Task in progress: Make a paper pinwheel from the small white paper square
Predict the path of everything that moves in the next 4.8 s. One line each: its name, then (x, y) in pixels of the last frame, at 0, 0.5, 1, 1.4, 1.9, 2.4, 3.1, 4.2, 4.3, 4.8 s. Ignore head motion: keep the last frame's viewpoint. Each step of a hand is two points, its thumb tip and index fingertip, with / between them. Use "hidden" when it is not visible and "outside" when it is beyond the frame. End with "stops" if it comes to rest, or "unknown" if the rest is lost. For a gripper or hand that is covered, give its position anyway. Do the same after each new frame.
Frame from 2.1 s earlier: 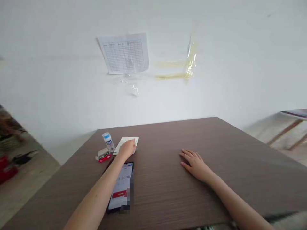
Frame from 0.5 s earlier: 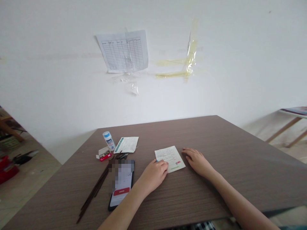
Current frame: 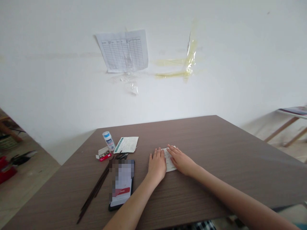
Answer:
left hand: (163, 157)/(165, 151) (162, 159)/(160, 151) (162, 158)/(164, 151) (163, 161)/(162, 152) (163, 161)/(163, 153) (163, 169)/(165, 162) (161, 163)/(162, 166) (160, 166)/(164, 161) stops
right hand: (172, 157)/(165, 150) (171, 162)/(171, 149) (171, 159)/(167, 149) (172, 162)/(168, 151) (171, 161)/(170, 150) (175, 174)/(167, 157) (179, 162)/(177, 164) (176, 161)/(171, 158) stops

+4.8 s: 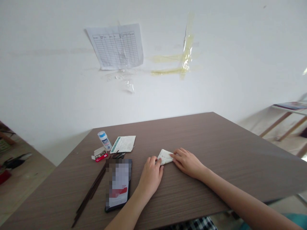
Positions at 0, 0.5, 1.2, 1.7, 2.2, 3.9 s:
left hand: (159, 165)/(162, 160) (159, 164)/(162, 161) (158, 163)/(161, 161) (158, 163)/(161, 160) (158, 164)/(161, 160) (165, 161)/(165, 161)

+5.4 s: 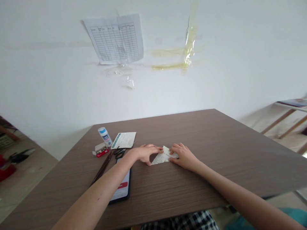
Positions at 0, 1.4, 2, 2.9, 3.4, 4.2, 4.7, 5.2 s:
left hand: (150, 168)/(164, 153) (165, 166)/(167, 149) (163, 160)/(165, 155) (165, 160)/(163, 157) (159, 160)/(161, 158) (147, 161)/(160, 154) (156, 159)/(160, 154) (162, 158)/(161, 155)
right hand: (170, 159)/(169, 157) (185, 159)/(176, 152) (180, 158)/(168, 156) (168, 158)/(166, 154) (174, 158)/(167, 152) (185, 158)/(170, 152) (169, 160)/(167, 151) (167, 157)/(165, 150)

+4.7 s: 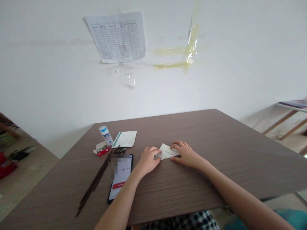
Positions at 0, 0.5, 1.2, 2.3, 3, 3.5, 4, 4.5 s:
left hand: (158, 158)/(162, 153) (164, 157)/(163, 154) (163, 158)/(162, 153) (154, 160)/(160, 153) (149, 161)/(160, 153) (153, 156)/(159, 151) stops
right hand: (171, 159)/(169, 150) (169, 156)/(166, 149) (170, 157)/(167, 149) (180, 153)/(172, 147) (185, 152)/(173, 147) (175, 151)/(172, 147) (176, 151)/(172, 147) (177, 151)/(175, 147)

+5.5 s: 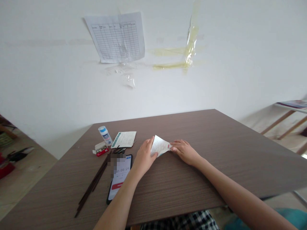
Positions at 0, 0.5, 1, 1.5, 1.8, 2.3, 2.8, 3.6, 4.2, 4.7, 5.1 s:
small white printed paper square: (160, 146) (162, 153) (164, 155) (166, 158) (165, 158) (163, 152) stops
left hand: (154, 153)/(155, 138) (157, 157)/(156, 152) (155, 157)/(160, 151) (165, 174)/(164, 154) (162, 168)/(163, 157) (158, 155)/(160, 157) (155, 152)/(159, 140) (157, 157)/(161, 154) stops
right hand: (171, 148)/(166, 149) (169, 153)/(167, 151) (170, 157)/(168, 158) (170, 159)/(166, 156) (176, 158)/(170, 159) (173, 157)/(172, 158) (171, 148)/(170, 151) (169, 154)/(168, 153) (169, 154)/(168, 154) stops

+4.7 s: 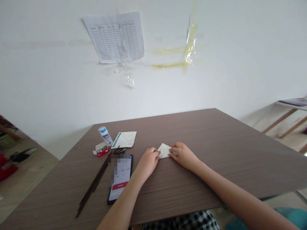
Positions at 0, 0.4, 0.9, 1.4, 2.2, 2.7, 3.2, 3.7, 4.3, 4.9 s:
left hand: (157, 157)/(162, 154) (158, 156)/(162, 155) (158, 155)/(162, 154) (158, 155)/(161, 153) (160, 154)/(162, 151) (160, 155)/(162, 152) (162, 155)/(162, 153) (160, 156)/(162, 151) (153, 158)/(158, 152) (147, 160)/(157, 154)
right hand: (169, 154)/(168, 154) (169, 154)/(169, 156) (170, 154)/(170, 155) (169, 155)/(167, 153) (168, 155)/(168, 155) (169, 153)/(169, 155) (168, 154)/(169, 154) (170, 154)/(170, 151) (174, 154)/(171, 150) (183, 155)/(172, 150)

